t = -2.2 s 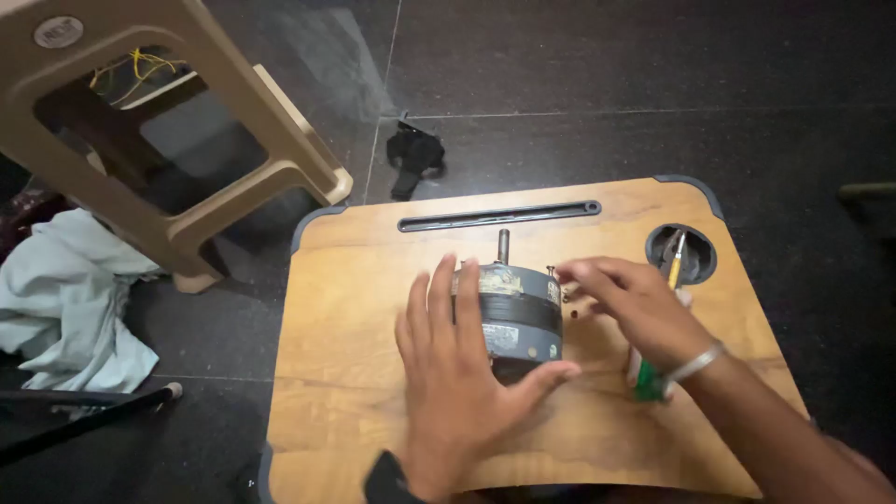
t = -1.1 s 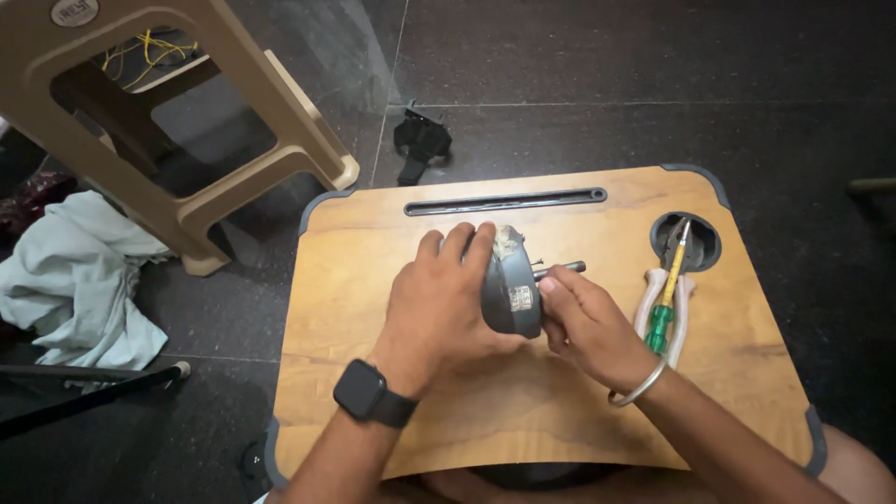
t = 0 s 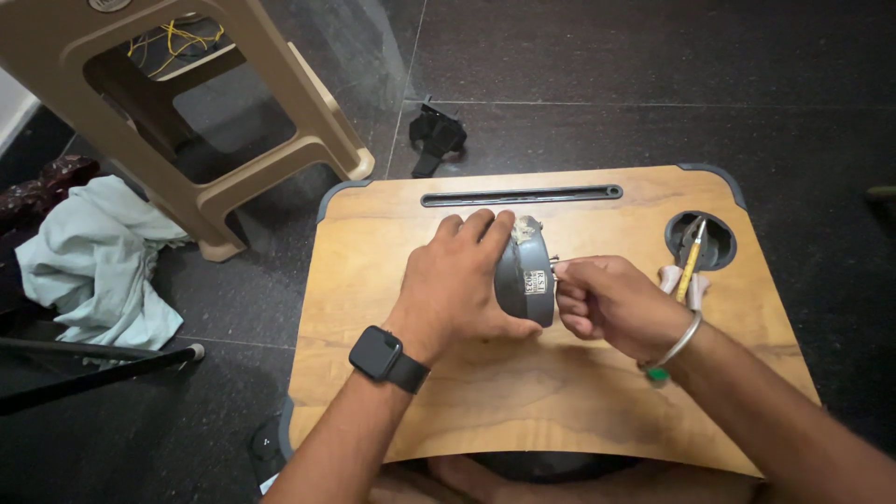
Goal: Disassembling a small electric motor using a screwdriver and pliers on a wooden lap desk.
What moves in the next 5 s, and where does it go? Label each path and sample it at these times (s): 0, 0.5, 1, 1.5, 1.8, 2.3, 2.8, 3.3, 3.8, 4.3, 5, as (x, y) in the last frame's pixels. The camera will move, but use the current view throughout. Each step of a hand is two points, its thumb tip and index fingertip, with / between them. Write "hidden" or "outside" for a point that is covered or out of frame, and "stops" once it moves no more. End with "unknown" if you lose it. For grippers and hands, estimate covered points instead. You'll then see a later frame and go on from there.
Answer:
grey electric motor: (518, 274) (523, 273) (522, 274) (518, 266) (519, 270) (523, 259) (527, 255) (529, 257) (528, 252) stops
green-handled yellow screwdriver: (680, 294) (680, 294) (680, 294) (676, 296) (702, 307) (735, 344) (693, 303) (658, 331) (636, 355) (615, 304) (649, 325)
left hand: (529, 333)/(507, 213) (528, 332)/(512, 211) (530, 332)/(513, 208) (532, 327)/(506, 207) (530, 329)/(506, 209) (547, 312)/(492, 203) (554, 303)/(485, 201) (553, 304)/(482, 202) (554, 300)/(480, 202) (555, 299)/(479, 200) (553, 292)/(475, 202)
right hand: (565, 265)/(586, 289) (576, 275)/(567, 302) (562, 281)/(570, 284) (658, 312)/(697, 340) (697, 341)/(732, 351) (747, 389)/(774, 363) (692, 338)/(708, 323) (663, 371)/(679, 343) (643, 379)/(651, 359) (620, 339)/(638, 339) (641, 359)/(655, 358)

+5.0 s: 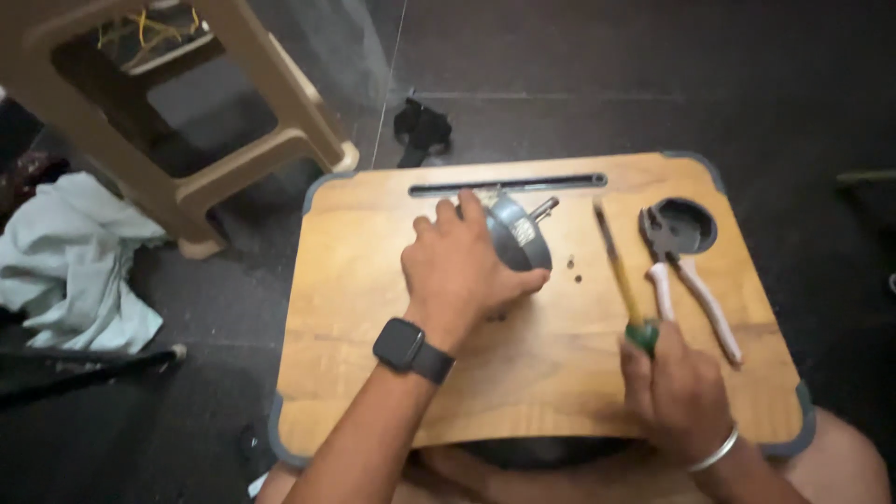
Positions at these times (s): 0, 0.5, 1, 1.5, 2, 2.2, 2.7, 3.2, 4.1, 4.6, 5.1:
grey electric motor: (510, 239) (512, 242) (500, 252) (498, 250) (497, 248) (501, 250) (501, 245) (491, 241) stops
green-handled yellow screwdriver: (631, 311) (612, 331) (595, 295) (605, 291) (594, 287) (594, 295) (657, 364) (623, 302) (604, 309) (665, 315) (566, 331)
left hand: (538, 281)/(460, 195) (542, 281)/(461, 199) (522, 305)/(465, 210) (517, 307)/(461, 210) (516, 306)/(459, 206) (518, 309)/(465, 208) (512, 307)/(467, 206) (502, 307)/(463, 206) (497, 309)/(458, 206) (498, 302)/(459, 200) (499, 301)/(456, 198)
right hand: (624, 343)/(638, 342) (606, 345)/(621, 333) (603, 328)/(619, 328) (613, 324)/(631, 329) (609, 315)/(618, 344) (611, 322)/(612, 354) (674, 371)/(659, 404) (631, 338)/(618, 366) (607, 338)/(608, 360) (703, 342)/(673, 363) (609, 331)/(615, 367)

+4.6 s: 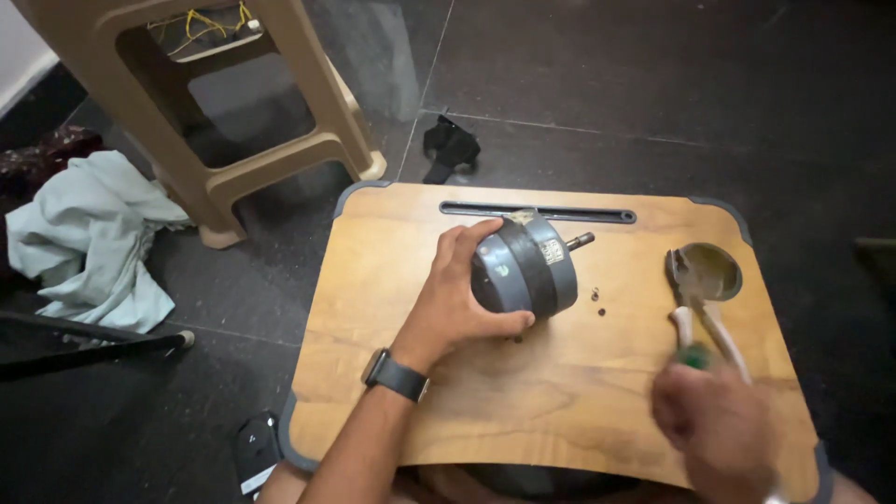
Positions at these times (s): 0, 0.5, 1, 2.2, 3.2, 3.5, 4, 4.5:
green-handled yellow screwdriver: (693, 350) (587, 357) (596, 311) (671, 282) (567, 364) (571, 339) (555, 350) (580, 347)
left hand: (526, 321)/(497, 218) (527, 321)/(495, 216) (524, 318)/(480, 215) (526, 317)/(483, 221) (562, 319)/(447, 237) (566, 325)/(444, 240) (566, 318)/(445, 245) (564, 313)/(447, 247)
right hand: (729, 381)/(697, 399) (629, 361)/(632, 398) (617, 336)/(608, 367) (649, 311)/(640, 339) (576, 379)/(592, 373) (580, 373)/(594, 367) (555, 373)/(578, 368) (597, 367)/(607, 353)

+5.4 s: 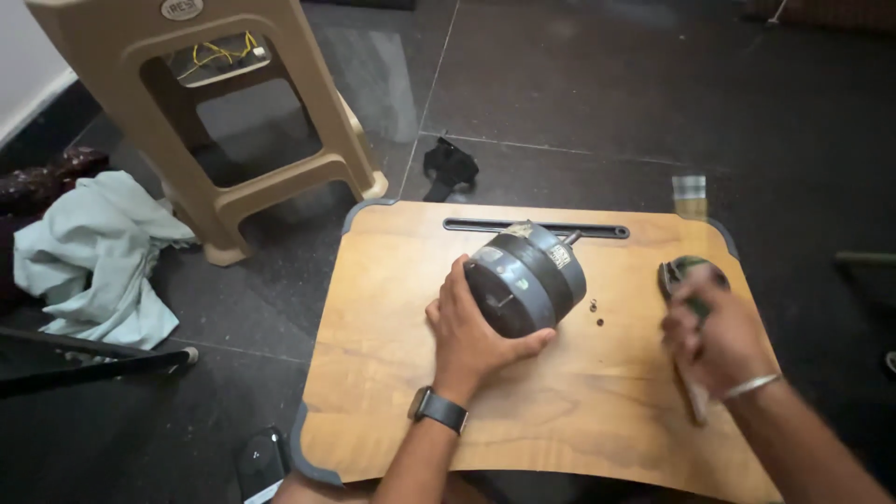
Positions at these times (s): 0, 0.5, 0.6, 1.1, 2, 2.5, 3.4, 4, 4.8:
grey electric motor: (525, 280) (528, 276) (530, 281) (520, 274) (525, 275) (523, 262) (526, 262) (526, 263) (525, 271)
green-handled yellow screwdriver: (692, 273) (514, 456) (560, 354) (567, 327) (585, 355) (536, 408) (530, 391) (691, 310) (641, 330)
pliers with pale pink handles: (680, 311) (680, 311) (680, 311) (680, 311) (680, 311) (680, 311) (680, 311) (680, 311) (749, 315)
left hand: (548, 332)/(457, 252) (556, 333)/(457, 252) (557, 336)/(457, 253) (558, 330)/(441, 257) (562, 337)/(453, 266) (563, 328)/(452, 259) (563, 321)/(454, 251) (555, 323)/(452, 240) (518, 296)/(506, 217)
right hand: (720, 264)/(701, 288) (553, 472)/(569, 445) (574, 410)/(594, 398) (588, 397)/(578, 384) (612, 352)/(626, 353) (561, 441)/(572, 415) (570, 403)/(584, 395) (696, 328)/(713, 326) (754, 364)/(713, 348)

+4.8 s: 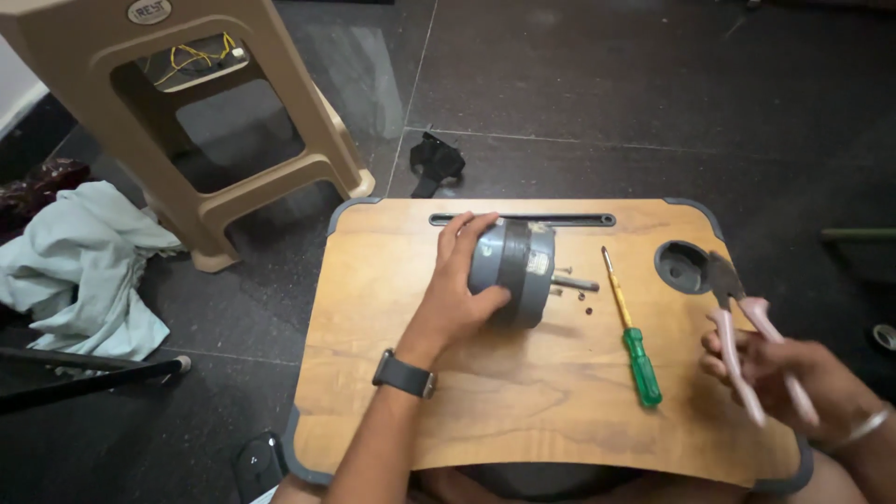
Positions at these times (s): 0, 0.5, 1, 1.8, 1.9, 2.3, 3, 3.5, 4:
pliers with pale pink handles: (735, 307) (655, 314) (649, 294) (634, 280) (634, 280) (631, 279) (628, 281) (660, 286) (652, 282)
left hand: (507, 298)/(491, 220) (538, 309)/(482, 229) (550, 318)/(500, 222) (555, 321)/(503, 225) (552, 320)/(502, 226) (556, 311)/(503, 228) (548, 337)/(520, 225) (547, 330)/(547, 229) (545, 325)/(542, 227)
right hand: (747, 353)/(706, 339) (720, 380)/(717, 307) (711, 339)/(706, 275) (686, 297)/(681, 257) (691, 301)/(690, 264) (685, 301)/(672, 262) (669, 296)/(682, 259) (731, 323)/(679, 299) (710, 309)/(701, 267)

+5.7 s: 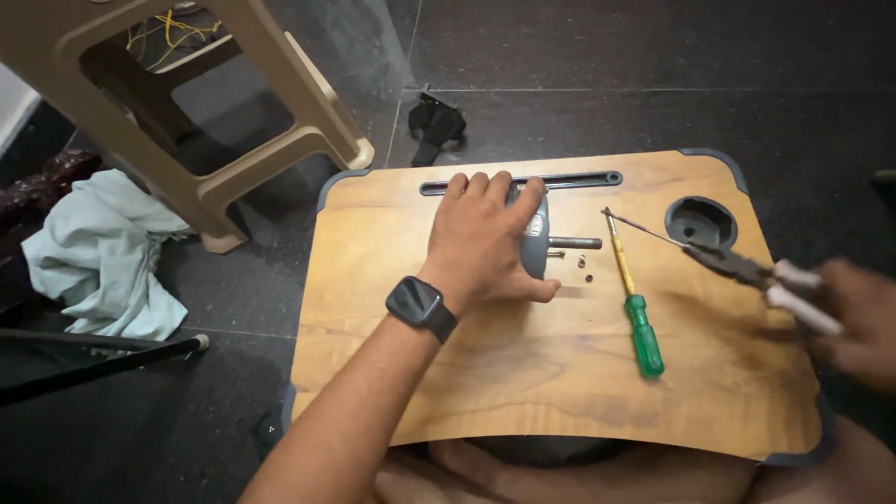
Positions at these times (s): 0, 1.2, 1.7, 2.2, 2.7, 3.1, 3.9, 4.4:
grey electric motor: (525, 235) (517, 244) (484, 280) (482, 286) (480, 287) (479, 286) (492, 288) (491, 293)
pliers with pale pink handles: (764, 279) (748, 332) (690, 353) (615, 307) (611, 286) (621, 307) (620, 283) (608, 278)
long thin metal bolt: (645, 230) (610, 242) stops
long thin metal bolt: (556, 253) (547, 268) (538, 277) (541, 276) (540, 263) (543, 264) (531, 273) (533, 264)
left hand: (550, 289)/(533, 185) (528, 302)/(531, 194) (502, 362)/(513, 259) (520, 356)/(497, 271) (511, 347)/(498, 270) (508, 338)/(497, 271) (523, 341)/(507, 220) (464, 349)/(507, 232)
right hand: (818, 348)/(823, 303) (785, 441)/(744, 371) (736, 445)/(709, 382) (666, 365)/(657, 284) (658, 329)/(660, 255) (667, 343)/(646, 313) (651, 318)/(668, 261) (655, 288)/(656, 264)

